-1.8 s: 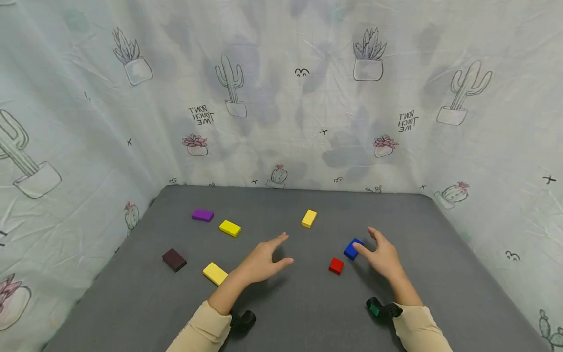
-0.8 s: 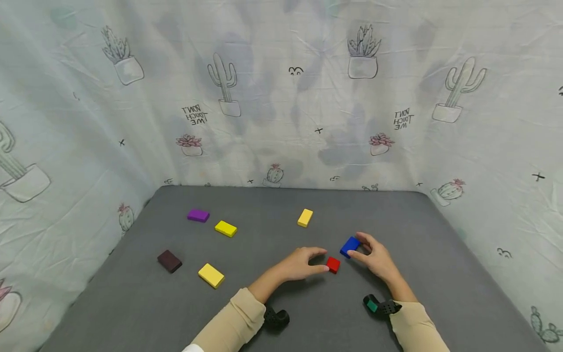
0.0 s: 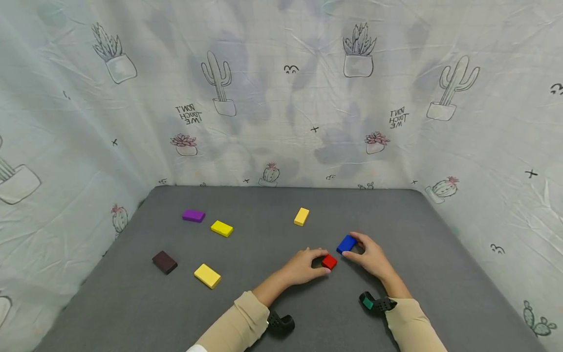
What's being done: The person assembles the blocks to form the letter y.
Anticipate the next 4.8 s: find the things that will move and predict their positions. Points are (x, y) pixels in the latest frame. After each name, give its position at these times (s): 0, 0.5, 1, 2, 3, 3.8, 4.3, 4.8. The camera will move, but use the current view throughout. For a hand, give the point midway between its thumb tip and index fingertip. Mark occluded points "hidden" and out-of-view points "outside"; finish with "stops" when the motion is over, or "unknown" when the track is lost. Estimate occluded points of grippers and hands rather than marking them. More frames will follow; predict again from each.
small red block: (329, 262) (329, 262) (330, 262) (327, 261) (323, 259) (308, 255) (301, 255) (294, 254)
blue block: (347, 244) (346, 244) (346, 244) (347, 245) (347, 240) (320, 233) (308, 233) (301, 232)
left hand: (328, 263) (329, 262) (330, 263) (328, 262) (325, 259) (308, 255) (301, 255) (294, 254)
right hand: (345, 244) (344, 244) (343, 245) (345, 244) (345, 239) (318, 232) (304, 232) (298, 231)

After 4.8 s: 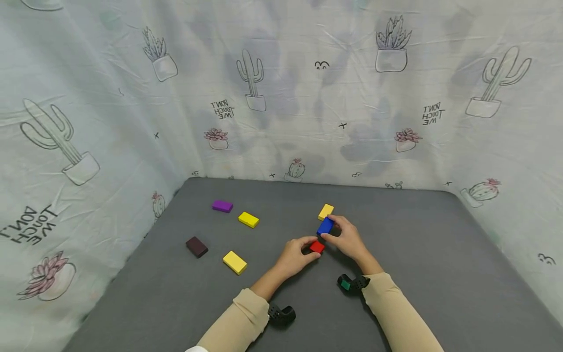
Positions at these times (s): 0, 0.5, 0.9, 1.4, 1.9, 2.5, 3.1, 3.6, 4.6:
small red block: (318, 247) (315, 246) (312, 243) (312, 242) (312, 241) stops
left hand: (317, 247) (314, 246) (312, 244) (311, 241) (311, 240) (310, 239) (311, 235) (312, 234) (286, 217)

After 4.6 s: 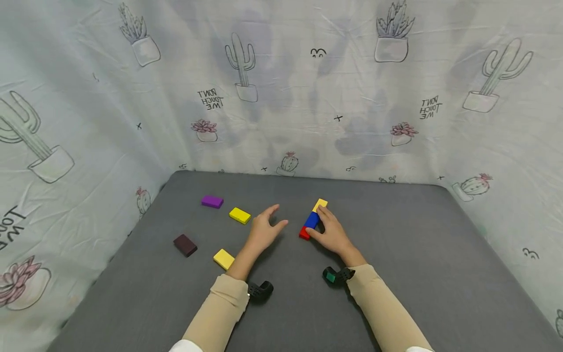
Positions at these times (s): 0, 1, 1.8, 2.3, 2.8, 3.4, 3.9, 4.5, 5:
bright yellow block: (240, 215) (240, 215) (241, 215) (239, 214) (241, 213) (259, 209) (276, 214) (283, 221) (289, 223)
left hand: (280, 214) (234, 212) (234, 216) (233, 215) (235, 213) (254, 209) (271, 215) (280, 220) (286, 223)

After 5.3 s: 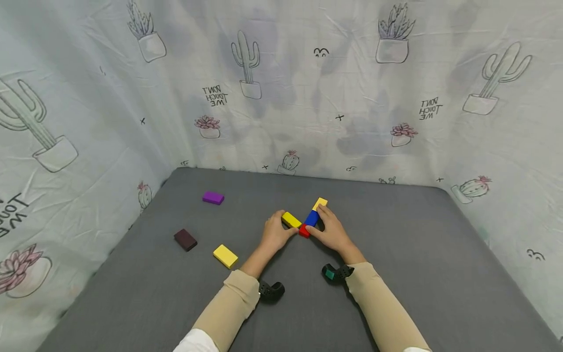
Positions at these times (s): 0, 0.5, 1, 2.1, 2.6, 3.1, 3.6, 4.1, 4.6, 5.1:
left hand: (288, 220) (289, 221) (290, 221) (289, 223) (289, 222) (283, 217) (253, 197) (223, 193) (207, 196) (206, 197)

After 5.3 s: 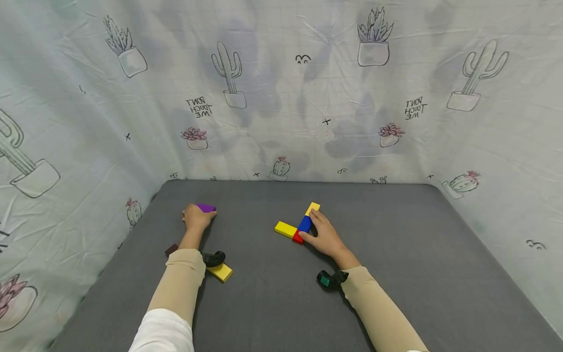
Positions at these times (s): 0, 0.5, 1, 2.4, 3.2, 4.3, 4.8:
purple block: (206, 207) (206, 208) (205, 207) (234, 195) (261, 204) (270, 219) (269, 219)
left hand: (197, 209) (196, 210) (197, 209) (227, 194) (256, 202) (265, 217) (266, 218)

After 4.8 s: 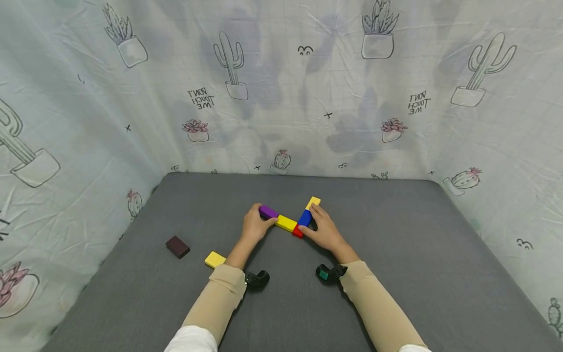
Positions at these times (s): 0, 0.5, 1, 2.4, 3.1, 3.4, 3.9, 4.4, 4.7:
left hand: (265, 211) (265, 213) (265, 214) (218, 237) (215, 259) (216, 263) (211, 258) (211, 256) (214, 253)

